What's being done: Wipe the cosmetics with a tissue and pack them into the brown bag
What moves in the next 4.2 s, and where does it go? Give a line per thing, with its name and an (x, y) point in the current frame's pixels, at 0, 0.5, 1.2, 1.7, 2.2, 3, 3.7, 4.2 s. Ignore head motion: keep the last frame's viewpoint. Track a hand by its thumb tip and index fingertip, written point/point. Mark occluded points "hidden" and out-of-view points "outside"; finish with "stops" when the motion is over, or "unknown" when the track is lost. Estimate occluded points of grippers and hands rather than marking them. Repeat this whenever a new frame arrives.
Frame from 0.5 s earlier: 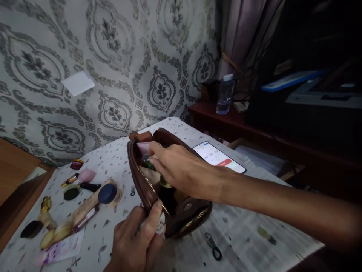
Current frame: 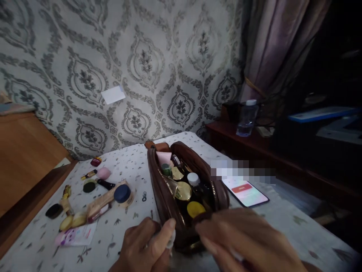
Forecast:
white tissue: (171, 239) hidden hidden hidden hidden (86, 220) (85, 217) (95, 210)
slim beige tube with metallic cap: (66, 206) (66, 206) (66, 206) (72, 201) (81, 204) (107, 210) (103, 227) (113, 208)
left hand: (161, 238)/(171, 217) (111, 223)/(118, 219) (59, 186)/(60, 188) (75, 183)/(73, 180) (67, 208)/(71, 208) (77, 193)/(90, 197) (79, 195)/(86, 210) (102, 218)/(103, 195)

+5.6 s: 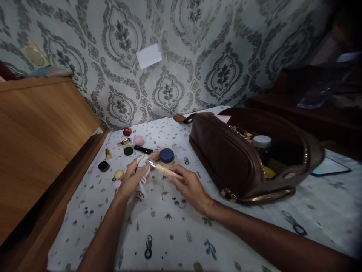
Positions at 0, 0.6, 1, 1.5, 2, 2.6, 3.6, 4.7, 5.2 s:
white tissue: (143, 169) (142, 171) (142, 172) (144, 173) (147, 181) (150, 175) (146, 172) (159, 182) (157, 192)
slim beige tube with metallic cap: (164, 170) (165, 173) (164, 173) (164, 174) (163, 169) (161, 174) (163, 180) (155, 170) (157, 169)
left hand: (149, 164)/(150, 159) (149, 163)/(147, 169) (149, 161)/(148, 167) (149, 164)/(150, 165) (155, 171)/(151, 160) (153, 163)/(154, 161) (148, 162)/(150, 160) (159, 168)/(164, 170) (164, 173)/(164, 177)
right hand: (169, 176)/(167, 176) (168, 177)/(166, 178) (167, 177)/(167, 178) (165, 174)/(170, 181) (167, 171)/(169, 175) (164, 176)/(165, 182) (165, 175)/(168, 186) (164, 176)/(165, 186) (170, 167)/(169, 162)

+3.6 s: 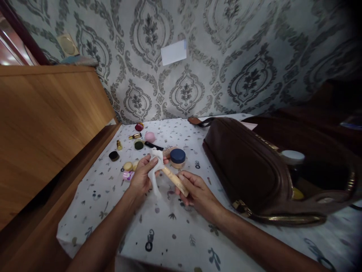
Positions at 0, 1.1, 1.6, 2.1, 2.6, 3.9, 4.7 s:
white tissue: (156, 168) (169, 180) (166, 189) (162, 206) (161, 203) (165, 192) (197, 222)
slim beige tube with metallic cap: (173, 178) (166, 167) (168, 167) (173, 179) (174, 176) (159, 164) (215, 195)
left hand: (161, 158)/(162, 156) (171, 166)/(175, 169) (175, 172)/(174, 176) (176, 181)/(170, 184) (178, 182)/(170, 176) (164, 162)/(162, 170) (215, 206)/(204, 205)
right hand: (176, 173)/(177, 186) (175, 175)/(174, 184) (183, 166)/(181, 162) (182, 169)/(184, 174) (183, 166)/(188, 172) (173, 183)/(177, 187) (238, 183)/(233, 197)

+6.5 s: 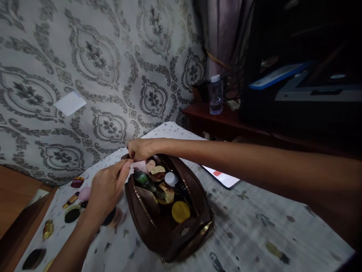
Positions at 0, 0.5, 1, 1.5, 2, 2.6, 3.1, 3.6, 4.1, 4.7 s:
white tissue: (130, 173) (103, 213) outside outside (59, 268) outside outside outside outside outside
black tube with silver cap: (87, 209) (87, 209) (87, 209) (93, 207) (68, 231) outside outside outside outside outside
left hand: (128, 164)/(131, 169) (99, 194)/(105, 186) (63, 241)/(74, 239) (95, 205)/(95, 198) (66, 222)/(77, 213) outside outside outside/(77, 243) outside/(79, 263) outside
right hand: (136, 162)/(135, 165) (143, 160)/(139, 164) (100, 215)/(86, 212) outside (73, 271)/(88, 239) outside outside outside outside outside

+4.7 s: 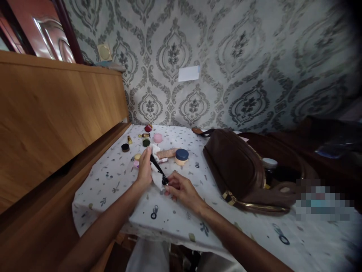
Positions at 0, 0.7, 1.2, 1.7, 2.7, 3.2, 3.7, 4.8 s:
white tissue: (157, 172) (171, 187) (165, 174) (175, 183) (164, 155) (183, 165) (182, 164) (218, 145)
black tube with silver cap: (158, 168) (180, 155) (170, 159) (190, 159) (172, 165) (172, 158) (173, 153) (272, 166)
left hand: (149, 146)/(155, 154) (178, 177)/(179, 158) (166, 157)/(167, 157) (182, 175)/(181, 168) (169, 149)/(166, 145) (176, 156)/(174, 152) (177, 154)/(177, 156) (212, 134)/(207, 139)
right hand: (163, 186)/(167, 183) (175, 175)/(175, 175) (170, 179)/(177, 179) (174, 176)/(176, 172) (176, 174)/(172, 181) (173, 179)/(178, 182) (174, 173)/(174, 182) (299, 174)/(289, 156)

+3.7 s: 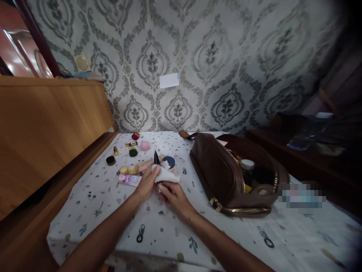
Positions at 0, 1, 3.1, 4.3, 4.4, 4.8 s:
white tissue: (166, 175) (196, 153) (218, 148) (161, 186) stops
black tube with silver cap: (157, 163) (249, 177) hidden hidden hidden hidden
left hand: (160, 165)/(162, 166) (188, 144)/(186, 148) (208, 143)/(221, 140) (155, 178)/(158, 182) stops
right hand: (159, 185)/(160, 195) (262, 185)/(252, 166) unknown

